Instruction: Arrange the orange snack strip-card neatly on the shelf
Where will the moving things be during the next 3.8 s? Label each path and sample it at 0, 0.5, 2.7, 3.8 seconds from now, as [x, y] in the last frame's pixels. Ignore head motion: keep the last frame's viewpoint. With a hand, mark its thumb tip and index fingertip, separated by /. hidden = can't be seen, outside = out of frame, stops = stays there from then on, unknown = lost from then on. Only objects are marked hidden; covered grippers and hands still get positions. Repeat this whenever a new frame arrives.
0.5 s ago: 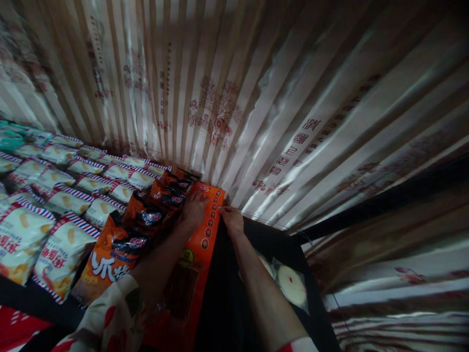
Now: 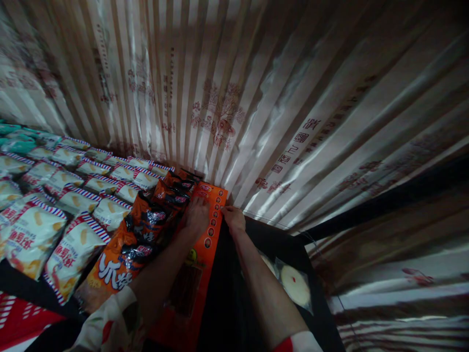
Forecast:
left hand: [205, 209]/[208, 207] [206, 206]/[209, 206] [209, 229]/[210, 215] [210, 230]/[212, 217]

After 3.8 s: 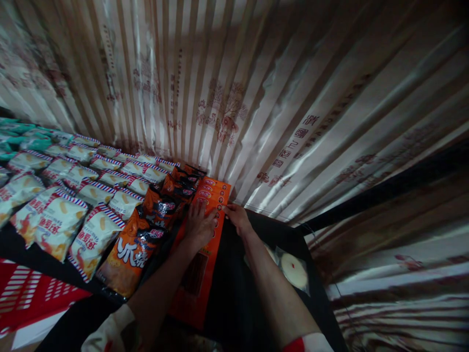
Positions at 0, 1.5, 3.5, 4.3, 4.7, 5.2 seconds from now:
left hand: [215, 221]/[217, 209] [214, 225]/[215, 212] [208, 241]/[212, 227] [210, 239]/[212, 225] [209, 239]/[212, 224] [211, 256]/[214, 236]

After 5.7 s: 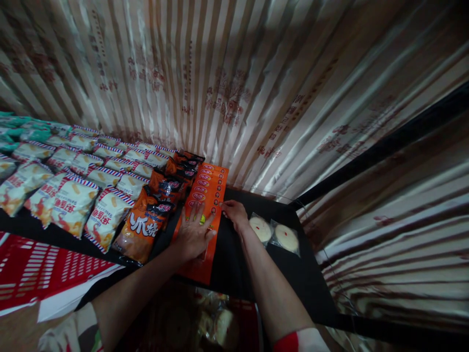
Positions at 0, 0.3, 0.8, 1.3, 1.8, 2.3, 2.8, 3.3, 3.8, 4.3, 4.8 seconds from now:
left hand: [215, 230]/[216, 213] [215, 230]/[215, 213] [214, 230]/[215, 212] [215, 231]/[215, 213] [215, 231]/[215, 213] [214, 232]/[215, 213] [217, 231]/[216, 212] [216, 231]/[216, 214] [215, 227]/[216, 210] [211, 215]/[211, 203] [210, 216]/[210, 203]
right hand: [220, 203]/[221, 205] [226, 205]/[223, 205] [223, 213]/[221, 207] [224, 214]/[221, 207] [224, 212]/[221, 207] [226, 210]/[222, 201] [227, 209]/[222, 201] [225, 208]/[222, 202] [222, 208]/[222, 202] [222, 207]/[222, 202] [219, 202]/[218, 194]

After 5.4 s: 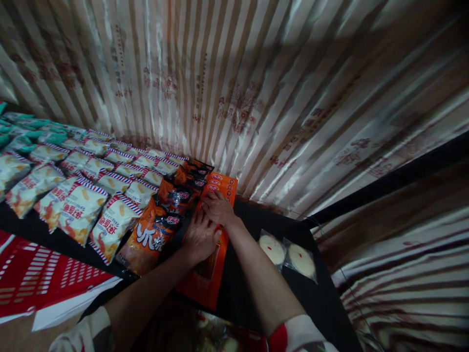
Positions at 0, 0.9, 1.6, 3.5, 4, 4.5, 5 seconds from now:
left hand: [219, 230]/[218, 217] [216, 230]/[218, 218] [213, 227]/[219, 216] [232, 272]/[231, 245] [230, 272]/[231, 245] stops
right hand: [203, 204]/[199, 200] [223, 223]/[217, 217] [215, 250]/[208, 246] [240, 210]/[237, 203] [233, 210]/[232, 203] stops

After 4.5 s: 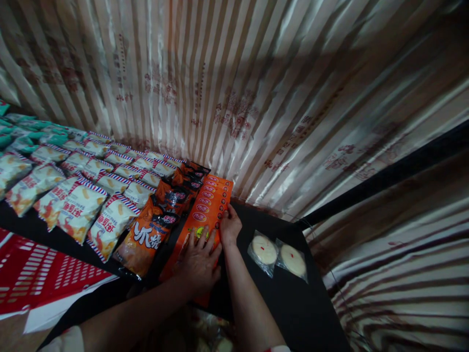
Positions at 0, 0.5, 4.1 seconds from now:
left hand: [222, 268]/[224, 244] [220, 268]/[222, 245] [212, 259]/[224, 237]
right hand: [227, 212]/[227, 204] [226, 211]/[226, 203] [210, 175]/[195, 172]

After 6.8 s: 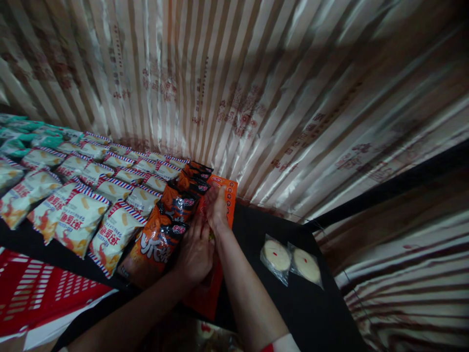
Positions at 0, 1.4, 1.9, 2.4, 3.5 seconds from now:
left hand: [210, 240]/[210, 223] [215, 253]/[210, 236] [214, 249]/[213, 231] stops
right hand: [227, 186]/[213, 179] [232, 231]/[231, 223] [242, 220]/[236, 214] [240, 211]/[234, 204] [203, 211]/[205, 198]

